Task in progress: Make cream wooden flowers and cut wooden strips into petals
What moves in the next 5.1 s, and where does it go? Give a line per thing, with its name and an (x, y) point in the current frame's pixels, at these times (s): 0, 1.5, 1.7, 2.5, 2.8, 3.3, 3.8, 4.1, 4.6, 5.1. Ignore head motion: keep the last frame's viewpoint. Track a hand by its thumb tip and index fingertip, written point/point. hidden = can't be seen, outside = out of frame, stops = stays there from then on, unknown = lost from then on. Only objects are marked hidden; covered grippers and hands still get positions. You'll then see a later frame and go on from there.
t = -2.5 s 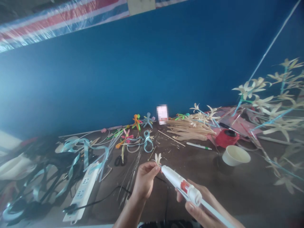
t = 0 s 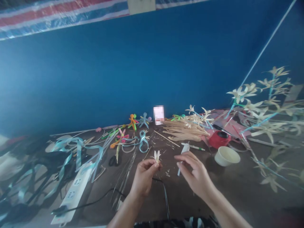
small cream wooden flower: (157, 157) (164, 175) (163, 170) (158, 162) (159, 162) (161, 162) (164, 168) (164, 171) (161, 170) (156, 166)
left hand: (158, 165)/(158, 164) (162, 177)/(169, 175) (162, 174)/(167, 174) (160, 168)/(160, 167) (160, 169)/(160, 168) (164, 173)/(165, 168) (166, 172)/(169, 172) (164, 175)/(169, 171) (161, 174)/(165, 169) (157, 170)/(160, 169)
right hand: (181, 163)/(176, 159) (170, 179)/(168, 178) (169, 177)/(166, 175) (165, 170)/(163, 169) (164, 171)/(163, 172) (166, 171)/(165, 173) (168, 172)/(166, 174) (170, 174)/(165, 171) (170, 173)/(166, 172) (177, 166)/(177, 172)

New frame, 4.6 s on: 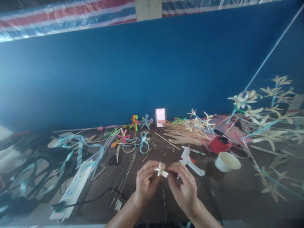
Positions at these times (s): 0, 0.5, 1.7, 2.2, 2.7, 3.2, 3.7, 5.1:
small cream wooden flower: (161, 171) (156, 166) (160, 172) (162, 161) (162, 161) (162, 172) (163, 179) (157, 155)
left hand: (161, 174)/(166, 170) (157, 170)/(160, 170) (160, 174)/(162, 172) (162, 168)/(166, 168) (162, 167)/(165, 167) (161, 174)/(160, 176) (162, 180)/(164, 182) (157, 162)/(159, 158)
right hand: (170, 174)/(166, 173) (177, 168)/(177, 173) (165, 175)/(165, 175) (168, 166)/(166, 169) (167, 166)/(167, 169) (167, 174)/(167, 178) (167, 179)/(167, 179) (168, 159)/(170, 161)

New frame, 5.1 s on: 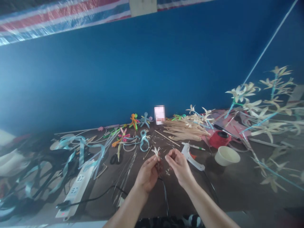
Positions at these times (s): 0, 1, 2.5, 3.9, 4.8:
small cream wooden flower: (156, 153) (159, 155) (144, 161) (157, 161) (163, 166)
left hand: (157, 159)/(158, 155) (161, 162)/(163, 161) (148, 167)/(149, 168) (155, 162)/(159, 157) (157, 166)/(161, 163)
right hand: (167, 156)/(169, 158) (164, 163)/(163, 166) (150, 169)/(150, 171) (158, 161)/(157, 158) (162, 160)/(165, 165)

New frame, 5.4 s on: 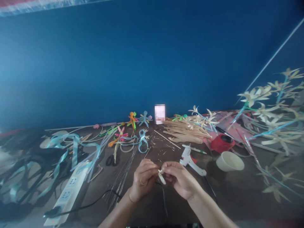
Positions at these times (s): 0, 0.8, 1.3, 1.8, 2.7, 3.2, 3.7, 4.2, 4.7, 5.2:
small cream wooden flower: (161, 176) (148, 164) (155, 166) (159, 173) (157, 175) (159, 180) (161, 183) (161, 186) (159, 186) (161, 196)
thin wooden stick: (167, 139) (165, 142) (154, 164) (155, 166) (159, 164) (154, 176) (153, 180) (162, 164) (152, 179) (156, 178)
left hand: (157, 174)/(160, 174) (147, 168)/(151, 167) (151, 168)/(154, 167) (155, 174)/(158, 173) (158, 180)/(162, 183) (160, 184)/(164, 185) (160, 186)/(163, 189) (160, 189)/(161, 194) (160, 192)/(159, 195) (160, 199)/(161, 204)
right hand: (165, 170)/(167, 174) (168, 143)/(168, 142) (160, 166)/(161, 172) (160, 166)/(165, 177) (165, 164)/(168, 172) (162, 174)/(167, 184) (162, 178)/(171, 186) (166, 162)/(172, 177) (160, 184)/(171, 188) (163, 175)/(173, 193)

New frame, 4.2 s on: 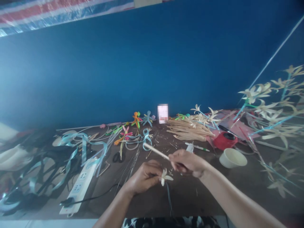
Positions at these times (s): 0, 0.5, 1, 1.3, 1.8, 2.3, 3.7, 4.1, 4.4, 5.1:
small cream wooden flower: (165, 177) (163, 176) (165, 185) (158, 166) (160, 165) (163, 168) (166, 169) (165, 166) (165, 167) (168, 169)
thin wooden stick: (165, 157) (157, 170) (161, 169) (167, 163) (160, 183) (173, 162) (173, 154) (174, 153) (173, 153) (172, 157)
left hand: (164, 179)/(166, 184) (164, 181)/(164, 185) (165, 187)/(166, 192) (158, 169)/(160, 174) (161, 170)/(162, 171) (161, 169)/(162, 168) (166, 172)/(166, 172) (165, 170)/(164, 172) (164, 170)/(163, 170) (167, 174)/(167, 172)
right hand: (169, 155)/(175, 169) (165, 174)/(174, 179) (167, 166)/(176, 182) (174, 162)/(176, 181) (172, 186)/(174, 189) (173, 163)/(171, 165) (168, 162)/(170, 165) (168, 160)/(171, 164) (168, 161)/(170, 164) (169, 167)/(170, 169)

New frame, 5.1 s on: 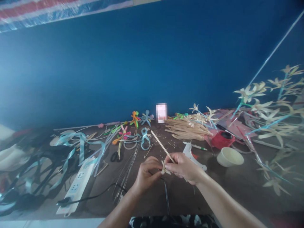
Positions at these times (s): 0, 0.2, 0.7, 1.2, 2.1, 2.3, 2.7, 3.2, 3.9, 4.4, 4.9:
small cream wooden flower: (165, 168) (165, 169) (164, 169) (163, 168) (157, 163) (153, 158) (154, 157) (154, 154) (156, 156) stops
thin wooden stick: (169, 156) (170, 156) (170, 153) (169, 155) (174, 150) (173, 136) (172, 133) stops
left hand: (164, 173)/(164, 171) (165, 174)/(164, 173) (163, 172)/(163, 172) (165, 172)/(164, 174) (158, 166)/(157, 168) (155, 164)/(156, 164) (155, 160)/(155, 160) (152, 157)/(153, 156) (156, 159)/(156, 158) stops
right hand: (166, 166)/(167, 168) (167, 166)/(169, 167) (167, 165)/(170, 166) (165, 164)/(167, 166) (169, 158)/(173, 162) (175, 141)/(176, 146) (174, 132)/(174, 129) (159, 152)/(160, 154) (161, 154)/(161, 157) (162, 155)/(163, 158) (165, 154)/(164, 158)

